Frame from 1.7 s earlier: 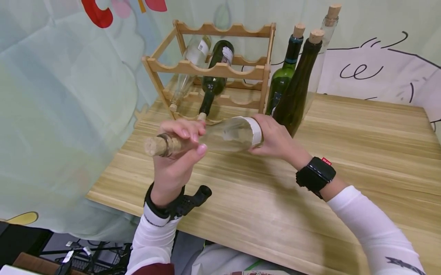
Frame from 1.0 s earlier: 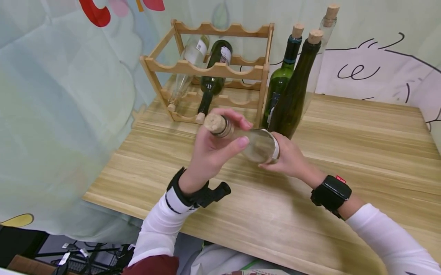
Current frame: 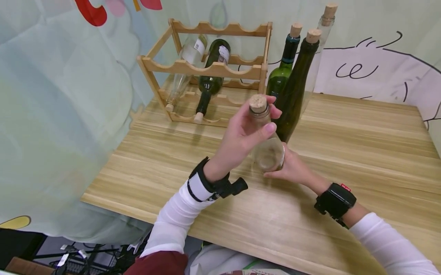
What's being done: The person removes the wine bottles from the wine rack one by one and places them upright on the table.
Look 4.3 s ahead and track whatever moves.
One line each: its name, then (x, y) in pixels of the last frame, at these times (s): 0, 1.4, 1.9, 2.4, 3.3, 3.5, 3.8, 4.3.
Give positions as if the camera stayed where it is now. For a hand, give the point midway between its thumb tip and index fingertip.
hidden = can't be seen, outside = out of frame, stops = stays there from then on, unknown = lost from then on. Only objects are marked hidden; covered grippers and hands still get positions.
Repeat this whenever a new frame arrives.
tall clear glass bottle with cork: (267, 145) (289, 132) (306, 127) (319, 119) (327, 109) (326, 106) stops
left hand: (265, 115) (299, 93) (318, 90) (330, 84) (340, 72) (340, 68) (338, 65) (337, 65)
right hand: (258, 158) (265, 158) (278, 157) (286, 149) (294, 138) (294, 136) stops

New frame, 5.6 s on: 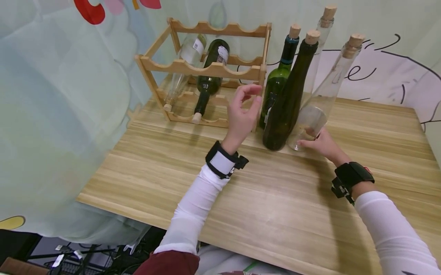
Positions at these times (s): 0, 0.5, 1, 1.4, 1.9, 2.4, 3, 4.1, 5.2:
left hand: (252, 93) (219, 96) (190, 102) (193, 105) (197, 107) stops
right hand: (291, 132) (290, 131) (291, 132) (291, 132) (291, 132) (291, 131) (303, 128) (249, 100) (236, 84)

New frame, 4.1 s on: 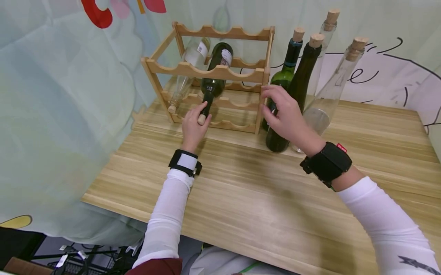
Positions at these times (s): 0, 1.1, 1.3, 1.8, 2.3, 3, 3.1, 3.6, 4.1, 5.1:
dark green labeled wine bottle: (215, 77) (216, 79) (215, 79) (213, 84) (206, 94) (204, 100) (203, 101) (205, 102) (203, 110) (202, 114)
left hand: (201, 109) (200, 110) (199, 111) (195, 109) (185, 123) (182, 130) (182, 132) (184, 130) (180, 140) (185, 145)
right hand: (253, 102) (240, 86) stops

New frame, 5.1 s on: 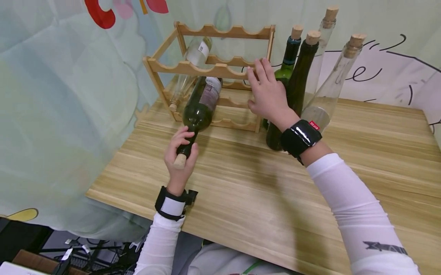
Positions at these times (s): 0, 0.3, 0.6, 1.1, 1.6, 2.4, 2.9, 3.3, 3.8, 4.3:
dark green labeled wine bottle: (199, 112) (197, 114) (197, 114) (191, 118) (191, 121) (212, 140) (221, 139) (234, 141) (252, 143) (262, 141)
left hand: (184, 142) (180, 145) (182, 148) (174, 153) (166, 159) (180, 147) (191, 135) (211, 131) (237, 125) (254, 115)
right hand: (240, 84) (240, 85) (240, 85) (241, 85) (222, 109) (220, 134) (229, 139) (236, 147) (245, 152) (251, 150)

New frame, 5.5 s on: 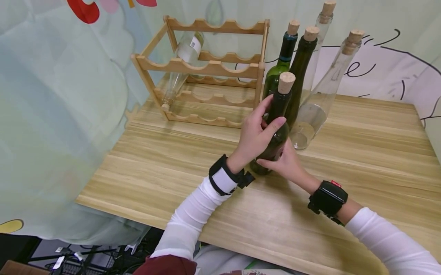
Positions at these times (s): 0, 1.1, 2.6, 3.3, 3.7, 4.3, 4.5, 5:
dark green labeled wine bottle: (273, 131) (280, 121) (281, 115) stops
left hand: (270, 108) (277, 96) (275, 91) (218, 99) (199, 103) (178, 103) (174, 101) (169, 98)
right hand: (255, 143) (263, 134) (264, 127) stops

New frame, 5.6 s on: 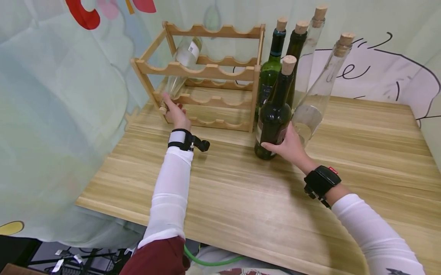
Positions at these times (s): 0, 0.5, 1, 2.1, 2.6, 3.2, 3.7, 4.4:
clear bottle with white label: (179, 72) (178, 72) (177, 75) (176, 77) (176, 77) (175, 78) (174, 80) (171, 86)
left hand: (163, 98) (154, 99) (160, 101) (157, 103) (155, 104) (155, 105) (153, 107) (150, 115)
right hand: (261, 129) (261, 130) (261, 130) (239, 152) (222, 119) (219, 84) (226, 85) (226, 85)

